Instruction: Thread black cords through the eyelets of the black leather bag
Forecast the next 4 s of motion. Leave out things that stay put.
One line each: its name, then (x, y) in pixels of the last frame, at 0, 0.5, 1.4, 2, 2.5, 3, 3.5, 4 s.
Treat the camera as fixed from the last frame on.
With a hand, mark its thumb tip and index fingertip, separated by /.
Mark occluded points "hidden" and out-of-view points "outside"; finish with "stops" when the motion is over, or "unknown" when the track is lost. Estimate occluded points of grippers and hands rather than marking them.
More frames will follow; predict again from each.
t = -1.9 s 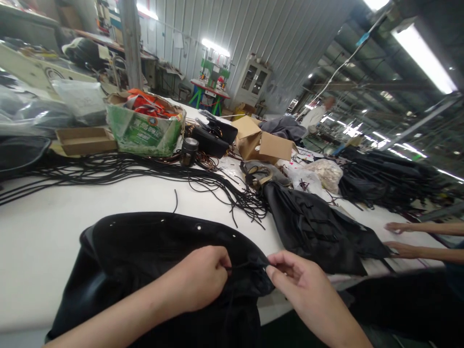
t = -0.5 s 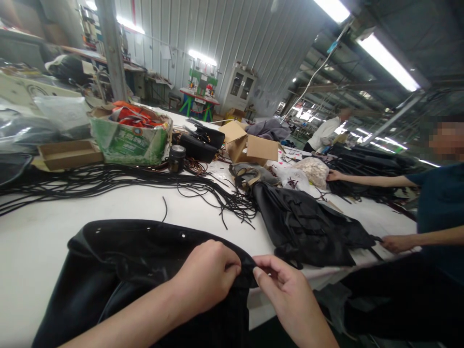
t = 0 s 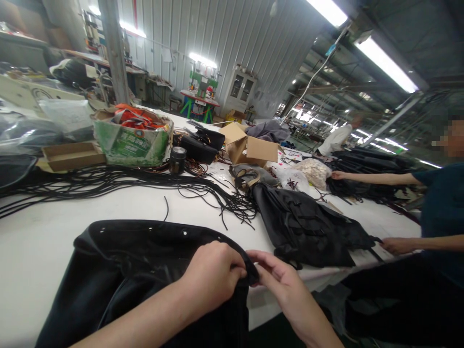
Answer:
black leather bag: (152, 285) (165, 292) (158, 293) (161, 297) (167, 298) (158, 318) (164, 305) (159, 304)
black drawstring cord: (259, 258) (268, 252) (268, 254) (221, 222) (217, 236) (202, 234) (201, 214) (192, 230)
left hand: (241, 273)/(245, 279) (231, 219)/(220, 244) (214, 255)/(213, 264) (209, 260)/(216, 245) (218, 248)/(216, 257) (200, 234)/(195, 252) (166, 229)/(174, 220) (173, 228)/(179, 227)
right hand: (255, 262)/(244, 260) (297, 234)/(302, 236) (322, 204)/(322, 200) (226, 235)/(222, 240) (220, 240)/(214, 245) (205, 238)/(201, 240) (196, 187)/(200, 193) (201, 232)/(199, 237)

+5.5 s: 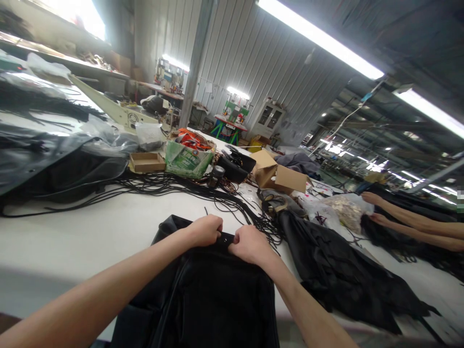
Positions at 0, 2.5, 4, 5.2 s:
black leather bag: (203, 295) (218, 278) (264, 265) (264, 265)
black drawstring cord: (225, 238) (231, 235) (214, 208) (227, 206)
left hand: (217, 234)/(219, 234) (200, 253)/(192, 251) (219, 210)/(217, 218) unknown
right hand: (234, 248)/(236, 250) (231, 220)/(228, 223) (215, 214)/(208, 229) (229, 209)/(212, 219)

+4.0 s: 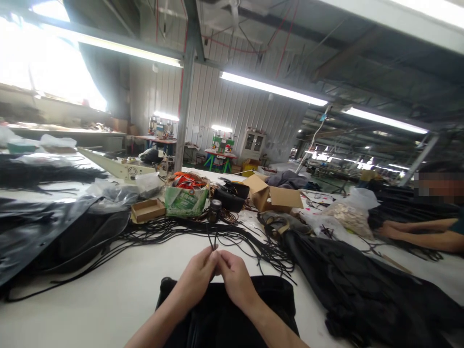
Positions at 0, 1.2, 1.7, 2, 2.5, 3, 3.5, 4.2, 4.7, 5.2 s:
black leather bag: (225, 314) (225, 314) (225, 314) (225, 314) (225, 337) outside hidden outside (233, 325) (240, 319)
black drawstring cord: (215, 246) (226, 241) (230, 246) (232, 249) (238, 257) (187, 250) hidden outside (257, 323) (259, 306)
right hand: (215, 251)/(212, 269) (228, 244)/(215, 257) unknown

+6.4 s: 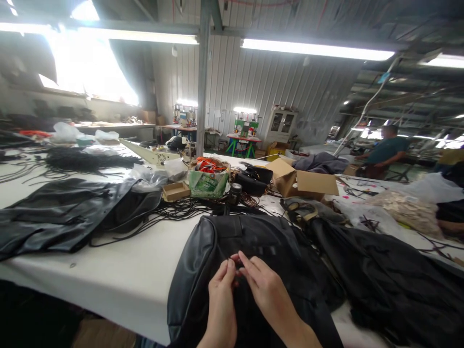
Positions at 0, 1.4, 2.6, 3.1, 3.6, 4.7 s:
black drawstring cord: (237, 269) (248, 271) (246, 267) (243, 272) (240, 276) (238, 277)
right hand: (244, 269)/(235, 253) (259, 278)/(250, 258) (258, 282)/(255, 256) unknown

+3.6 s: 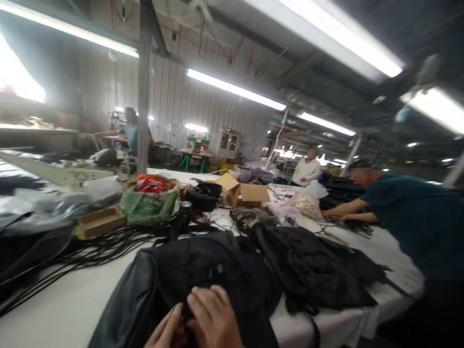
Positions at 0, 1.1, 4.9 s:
left hand: (187, 299)/(181, 296) (181, 315)/(181, 309) (54, 210)/(46, 209)
right hand: (191, 324)/(184, 302) (193, 313)/(179, 304) unknown

